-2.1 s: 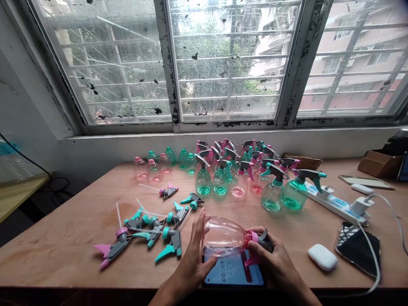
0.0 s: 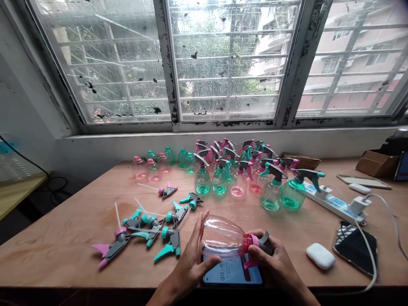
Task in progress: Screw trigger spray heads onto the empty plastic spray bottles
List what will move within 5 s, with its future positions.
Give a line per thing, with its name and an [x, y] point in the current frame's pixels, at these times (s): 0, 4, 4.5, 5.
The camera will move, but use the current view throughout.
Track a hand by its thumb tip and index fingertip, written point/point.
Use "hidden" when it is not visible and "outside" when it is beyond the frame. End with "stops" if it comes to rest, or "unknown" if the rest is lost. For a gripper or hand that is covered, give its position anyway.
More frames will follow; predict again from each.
pink spray bottle with pink and grey trigger: [228, 238] [208, 237] [248, 198] [242, 194]
left hand: [219, 262]/[202, 213] [198, 244]/[198, 220] [188, 163]/[185, 159] [190, 162]/[186, 160]
right hand: [250, 246]/[247, 242] [257, 259]/[243, 239] [253, 186]/[257, 190] [253, 183]/[267, 172]

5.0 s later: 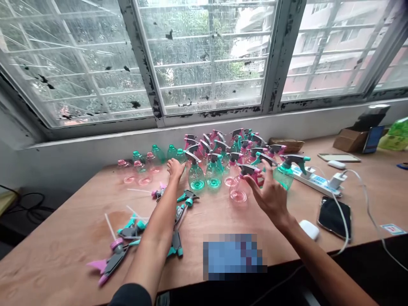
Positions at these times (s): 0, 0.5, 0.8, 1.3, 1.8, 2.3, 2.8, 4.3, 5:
clear green plastic bottle: [181, 159] [179, 180] [175, 213] [187, 240] [188, 248] [201, 246] [195, 232] [244, 219] [229, 249]
teal and grey trigger spray head: [187, 198] [187, 198] [187, 198] [187, 198] [187, 203] [237, 205] [276, 225] [278, 238] [264, 244]
teal and grey trigger spray head: [176, 244] [176, 244] [176, 244] [176, 244] [176, 244] [159, 260] [143, 257] [157, 249] [168, 239]
right hand: [246, 178]/[259, 164] [240, 188]/[264, 168] [240, 188]/[259, 167] [212, 203]/[206, 183] [192, 206]/[183, 205] [233, 211]/[235, 195] [275, 218]/[267, 211] [270, 227]/[266, 230] [257, 242]/[252, 235]

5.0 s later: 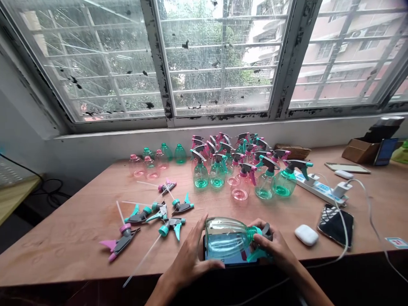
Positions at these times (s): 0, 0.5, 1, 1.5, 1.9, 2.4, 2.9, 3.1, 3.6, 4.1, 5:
left hand: [224, 268]/[209, 215] [222, 266]/[210, 217] [220, 263]/[208, 216] [213, 252]/[205, 216] [217, 258]/[206, 216] [213, 250]/[206, 216] [212, 249]/[207, 217] [218, 260]/[202, 215] [219, 265]/[204, 216] [216, 266]/[208, 223] [215, 262]/[212, 222]

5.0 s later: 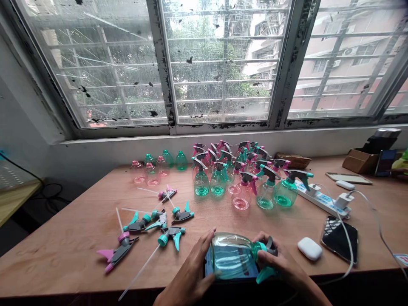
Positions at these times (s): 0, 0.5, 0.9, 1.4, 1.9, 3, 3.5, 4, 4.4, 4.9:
clear green plastic bottle: [233, 256] [233, 254] [232, 254] [232, 255] [231, 252] [230, 248] [229, 247] [228, 244] [229, 238] [231, 236]
teal and grey trigger spray head: [266, 254] [266, 254] [266, 253] [266, 253] [264, 252] [263, 247] [261, 247] [261, 248] [261, 246] [263, 245]
left hand: [216, 275]/[213, 232] [214, 273]/[213, 233] [219, 283]/[211, 231] [219, 287]/[211, 232] [222, 285]/[211, 229] [218, 269]/[209, 228] [215, 262]/[208, 226] [220, 266]/[208, 225] [222, 254]/[212, 218] [220, 254]/[213, 220]
right hand: [259, 253]/[256, 248] [259, 251]/[256, 247] [259, 251]/[256, 246] [258, 250]/[255, 246] [256, 248]/[253, 245] [255, 240]/[254, 240] [253, 245]/[251, 243] [252, 246]/[250, 245] [253, 242]/[252, 242] [253, 240]/[251, 237]

